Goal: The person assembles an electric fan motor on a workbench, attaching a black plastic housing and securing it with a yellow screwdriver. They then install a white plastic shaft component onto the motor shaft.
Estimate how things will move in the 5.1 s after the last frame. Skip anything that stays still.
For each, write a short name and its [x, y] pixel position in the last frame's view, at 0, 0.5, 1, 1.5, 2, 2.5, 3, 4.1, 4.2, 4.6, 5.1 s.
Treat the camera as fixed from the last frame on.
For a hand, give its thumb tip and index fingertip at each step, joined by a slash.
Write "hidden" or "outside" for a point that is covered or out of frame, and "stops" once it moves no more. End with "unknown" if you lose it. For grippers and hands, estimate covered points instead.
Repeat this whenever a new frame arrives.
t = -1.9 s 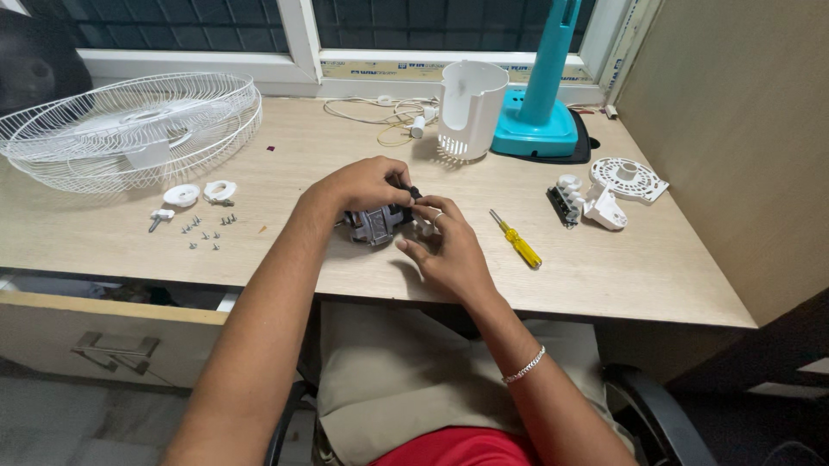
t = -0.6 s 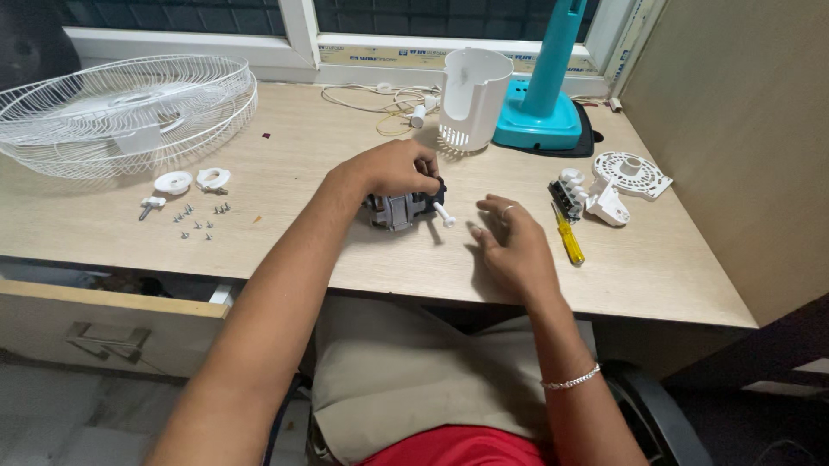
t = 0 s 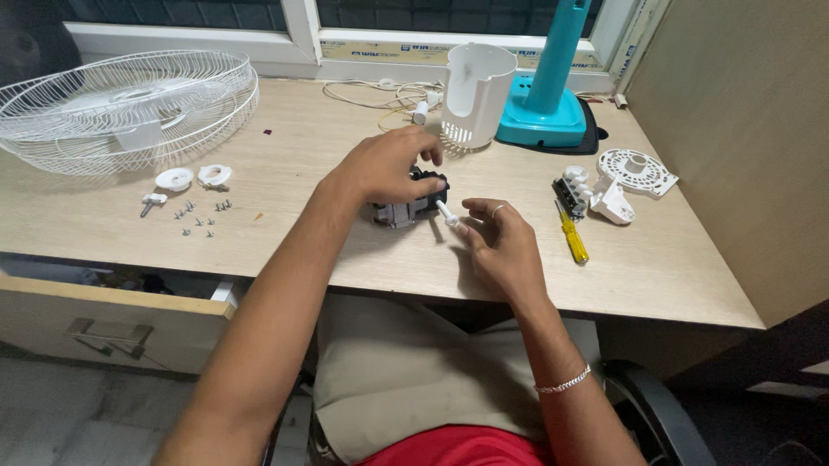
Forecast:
metal fan motor with black housing: [407, 201] [388, 194] stops
small metal screw: [198, 221] [198, 221] [198, 221] [198, 221] hidden hidden hidden hidden hidden [195, 207] [415, 179]
left hand: [434, 189]/[431, 167] [345, 169]/[340, 161] [132, 209]/[134, 194] [134, 229]/[142, 218] [167, 230]/[172, 217] [164, 233]/[177, 213] [168, 235]/[194, 224] [173, 238]/[191, 220] [172, 238]/[188, 218] [194, 212]/[191, 204] [412, 171]/[407, 163]
right hand: [463, 229]/[466, 204] [403, 228]/[396, 216] [288, 259]/[291, 249] [301, 265]/[293, 259] [304, 266]/[294, 261] [305, 267]/[294, 261] [304, 268]/[294, 262] [306, 270]/[297, 265] [306, 270]/[297, 265] [306, 259]/[298, 257] [418, 189]/[415, 173]

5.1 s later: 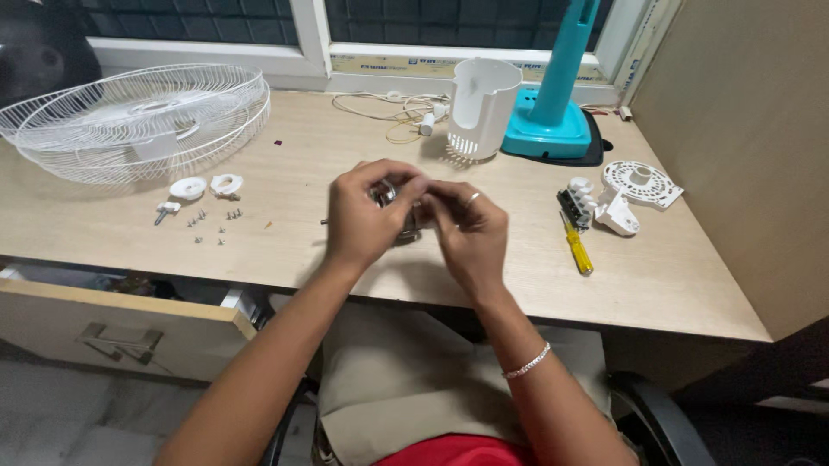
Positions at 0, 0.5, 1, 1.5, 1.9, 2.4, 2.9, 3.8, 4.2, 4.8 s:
metal fan motor with black housing: [403, 214] [418, 204] [418, 202] [419, 204] [399, 202] [399, 202] [399, 202] [399, 202] [399, 202] [417, 204]
small metal screw: [425, 189] [464, 199] [452, 200] [452, 199] [457, 182] [280, 174] [205, 227] [209, 230] stops
small metal screw: [220, 242] [220, 242] [220, 242] [220, 242] [220, 242] [220, 242] [220, 242] [268, 212] [404, 198] [464, 199]
left hand: [422, 181]/[417, 173] [442, 190]/[439, 168] [441, 199]/[437, 188] [442, 200]/[438, 190] [449, 177]/[444, 168] [278, 182]/[275, 172] [207, 237]/[199, 230] [269, 217]/[261, 214] [400, 196]/[398, 203] [438, 198]/[438, 172]
right hand: [428, 199]/[425, 184] [466, 201]/[470, 197] [456, 202]/[458, 200] [458, 200]/[460, 198] [462, 190]/[465, 187] [365, 230]/[364, 205] [329, 277]/[325, 258] [341, 259]/[338, 253] [404, 213]/[405, 195] [468, 198]/[472, 190]

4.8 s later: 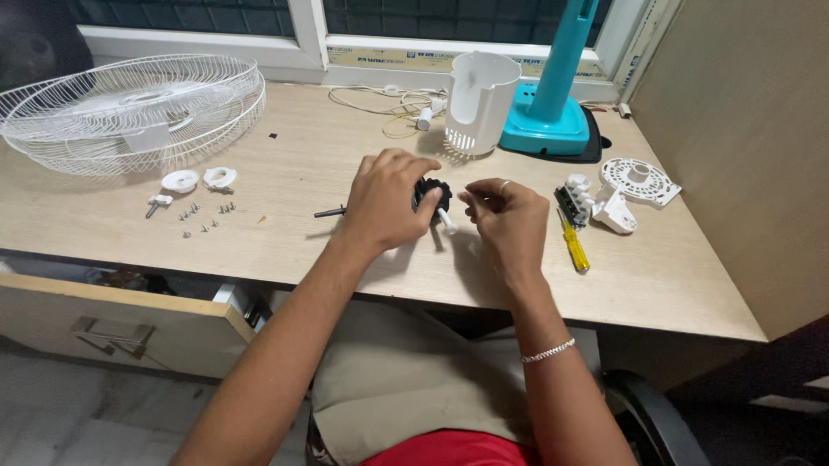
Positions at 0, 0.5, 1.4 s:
left hand: [434, 195]/[434, 168] [431, 198]/[430, 185] [430, 195]/[428, 186]
right hand: [464, 195]/[468, 187] [443, 194]/[448, 187] [465, 197]/[461, 179]

